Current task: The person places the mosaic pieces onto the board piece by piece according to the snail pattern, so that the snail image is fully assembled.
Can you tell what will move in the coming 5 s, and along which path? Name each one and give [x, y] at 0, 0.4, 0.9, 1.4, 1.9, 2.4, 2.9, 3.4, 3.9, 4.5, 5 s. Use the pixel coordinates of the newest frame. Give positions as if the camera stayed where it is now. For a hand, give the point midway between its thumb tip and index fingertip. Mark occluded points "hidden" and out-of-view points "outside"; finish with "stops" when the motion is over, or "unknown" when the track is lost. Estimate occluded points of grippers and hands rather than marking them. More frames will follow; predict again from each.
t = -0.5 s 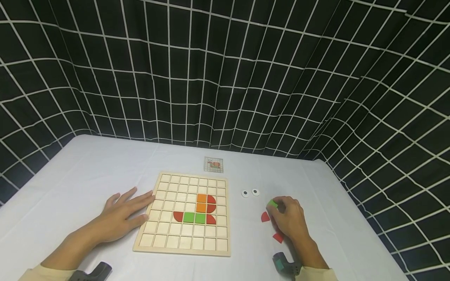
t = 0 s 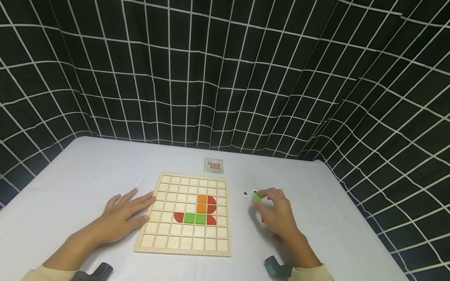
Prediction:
green square tile: [257, 198] [228, 193] [191, 200] [181, 204] [180, 206] stops
right hand: [259, 199] [230, 194] [192, 201] [181, 205] [181, 207] [181, 207] [182, 204] [205, 204] [242, 207] [268, 215] [268, 216]

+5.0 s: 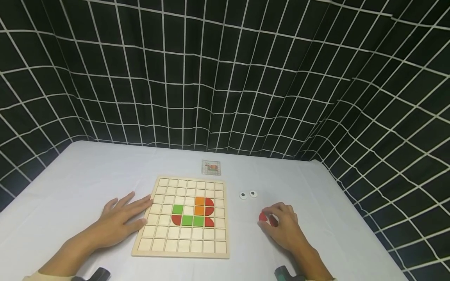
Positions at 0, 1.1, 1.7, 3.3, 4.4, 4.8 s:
red quarter-circle tile: [263, 218] [252, 208] [207, 197] [188, 201] stops
right hand: [265, 216] [253, 209] [208, 198] [194, 201] [211, 199] [255, 206]

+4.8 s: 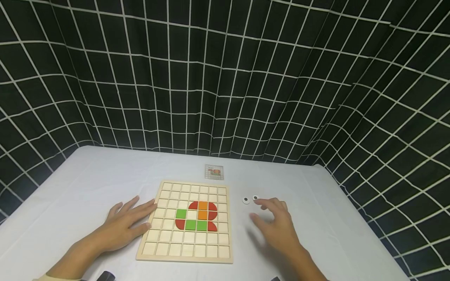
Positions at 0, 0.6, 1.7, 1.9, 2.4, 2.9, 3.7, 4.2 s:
red quarter-circle tile: [276, 226] [277, 227] [252, 214] [238, 211] [211, 207] [192, 208] [192, 213] [192, 213]
right hand: [257, 210] [279, 226] [255, 216] [241, 213] [212, 209] [194, 211] stops

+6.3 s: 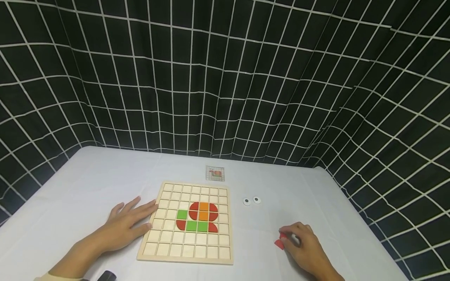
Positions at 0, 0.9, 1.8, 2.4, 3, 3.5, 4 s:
red quarter-circle tile: [283, 236] [284, 235] [285, 237] [272, 220] [204, 203] [185, 201] [184, 205]
right hand: [285, 235] [287, 234] [286, 236] [275, 221] [206, 203] [186, 202] [185, 205]

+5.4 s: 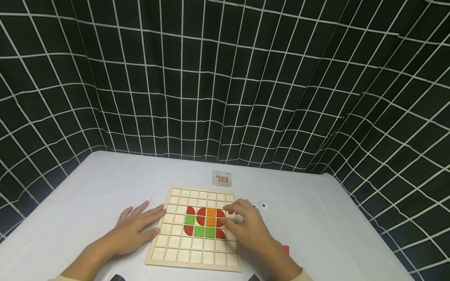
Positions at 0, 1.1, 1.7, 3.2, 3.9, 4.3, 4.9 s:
red quarter-circle tile: [286, 249] [285, 250] [281, 240] [185, 204] [182, 208] stops
right hand: [227, 215] [287, 252] [284, 245] [189, 204] [185, 209] stops

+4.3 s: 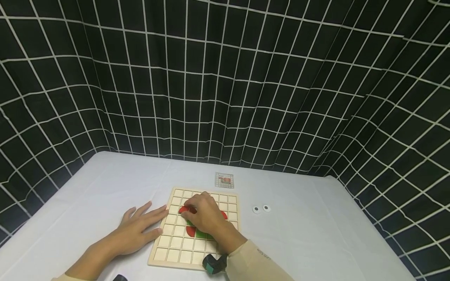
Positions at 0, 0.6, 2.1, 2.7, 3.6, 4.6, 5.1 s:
round white eye piece: hidden hidden [256, 209] [247, 202] [198, 195] [195, 201] [195, 202]
right hand: [186, 210] [187, 210] [259, 207] [250, 203] [200, 196] [199, 199] [224, 187]

